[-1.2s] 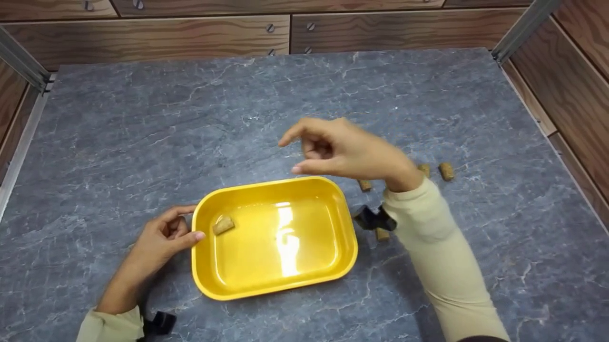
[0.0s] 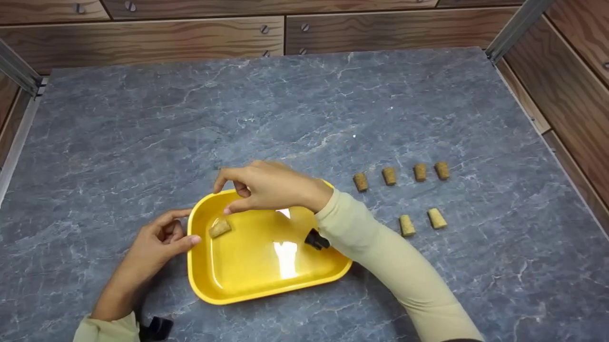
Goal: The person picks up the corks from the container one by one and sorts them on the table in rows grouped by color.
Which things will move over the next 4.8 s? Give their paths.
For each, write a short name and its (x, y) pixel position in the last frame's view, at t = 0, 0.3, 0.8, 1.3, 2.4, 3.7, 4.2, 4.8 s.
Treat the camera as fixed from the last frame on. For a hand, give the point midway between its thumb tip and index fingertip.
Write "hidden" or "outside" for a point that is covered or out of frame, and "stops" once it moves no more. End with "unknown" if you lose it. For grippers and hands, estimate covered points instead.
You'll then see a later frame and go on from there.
light tan cork: (220, 228) (220, 228) (218, 229) (220, 229) (222, 232) (306, 187) (411, 174) (448, 190)
right hand: (232, 207) (233, 215) (234, 229) (238, 229) (233, 237) (315, 198) (415, 183) (450, 197)

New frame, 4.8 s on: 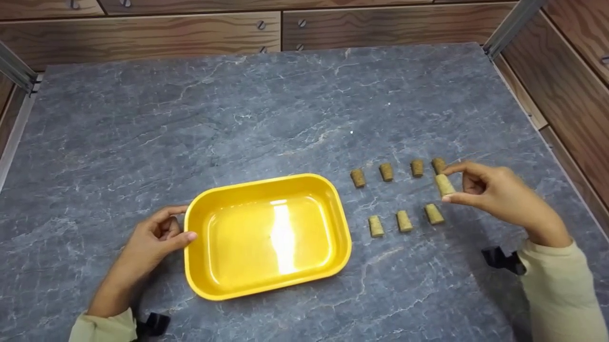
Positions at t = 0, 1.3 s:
light tan cork: (444, 185) (460, 207)
right hand: (447, 193) (460, 212)

